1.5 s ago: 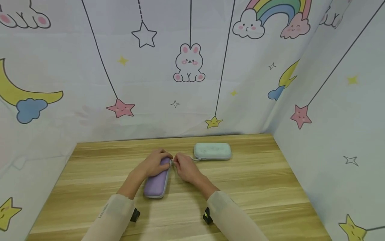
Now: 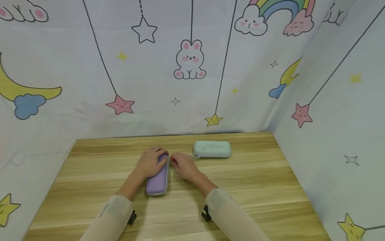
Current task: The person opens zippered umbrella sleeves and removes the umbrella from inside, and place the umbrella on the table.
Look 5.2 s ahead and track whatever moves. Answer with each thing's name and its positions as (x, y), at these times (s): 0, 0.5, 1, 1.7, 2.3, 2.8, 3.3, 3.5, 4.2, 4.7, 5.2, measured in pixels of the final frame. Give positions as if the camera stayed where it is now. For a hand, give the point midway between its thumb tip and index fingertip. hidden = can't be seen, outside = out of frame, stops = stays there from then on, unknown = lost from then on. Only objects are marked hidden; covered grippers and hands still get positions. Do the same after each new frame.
purple zippered umbrella case: (158, 175) (158, 175) (158, 175) (157, 175) (156, 176) (159, 169) (163, 162) (165, 161) (166, 159) stops
left hand: (166, 155) (165, 155) (165, 156) (164, 155) (162, 153) (160, 153) (161, 149) (162, 147) stops
right hand: (169, 161) (170, 163) (170, 165) (169, 167) (167, 166) (167, 161) (168, 157) (168, 156) (168, 155) (169, 156) (171, 153)

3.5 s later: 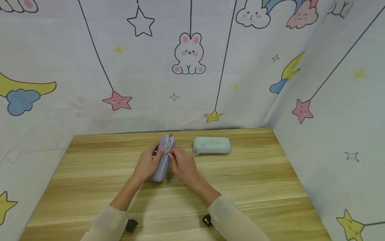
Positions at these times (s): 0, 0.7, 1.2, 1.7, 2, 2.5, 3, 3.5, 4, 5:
purple zippered umbrella case: (164, 158) (165, 156) (166, 156) (167, 155) (167, 157) (167, 157) (167, 157) (166, 157) (166, 158) (163, 167)
left hand: (161, 144) (161, 143) (162, 143) (163, 142) (163, 144) (163, 143) (162, 144) (162, 144) (164, 145) (160, 154)
right hand: (167, 153) (167, 152) (168, 153) (170, 150) (174, 146) (174, 147) (172, 148) (173, 147) (175, 148) (174, 157)

